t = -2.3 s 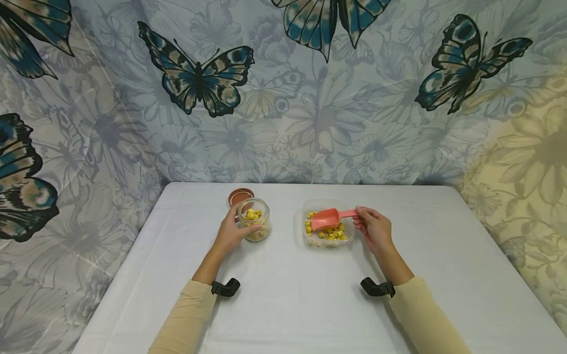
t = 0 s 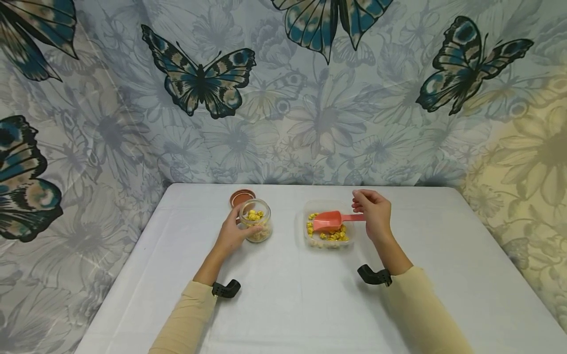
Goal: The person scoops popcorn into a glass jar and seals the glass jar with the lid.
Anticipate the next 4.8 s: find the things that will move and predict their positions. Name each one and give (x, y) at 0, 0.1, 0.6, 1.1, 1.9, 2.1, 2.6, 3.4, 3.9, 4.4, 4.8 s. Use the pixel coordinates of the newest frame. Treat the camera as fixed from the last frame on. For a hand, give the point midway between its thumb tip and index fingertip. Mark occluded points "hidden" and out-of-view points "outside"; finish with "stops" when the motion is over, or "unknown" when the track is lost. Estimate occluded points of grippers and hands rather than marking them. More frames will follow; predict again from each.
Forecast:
left hand: (262, 214) (262, 214) (262, 214) (262, 214) (260, 215) (259, 216) (257, 218) (249, 210) (239, 196) (245, 196) (247, 199)
right hand: (364, 192) (357, 192) (324, 197) (297, 206) (277, 217) (274, 218) (266, 217) stops

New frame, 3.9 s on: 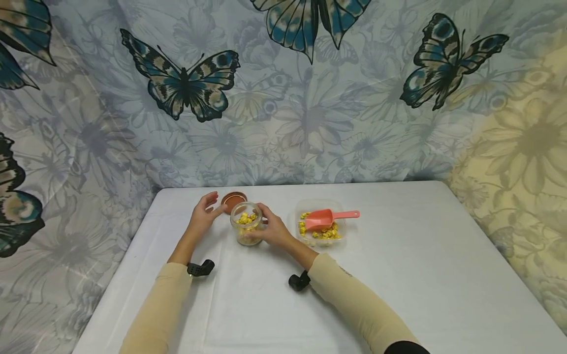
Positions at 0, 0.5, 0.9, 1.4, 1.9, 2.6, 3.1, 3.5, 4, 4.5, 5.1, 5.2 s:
round brown jar lid: (234, 202) (234, 202) (235, 202) (233, 203) (227, 207) (217, 214) (214, 211) (214, 209) (229, 202) (247, 212) stops
left hand: (229, 199) (236, 198) (238, 201) (238, 203) (233, 209) (223, 215) (221, 212) (223, 208) (240, 202) (260, 212) stops

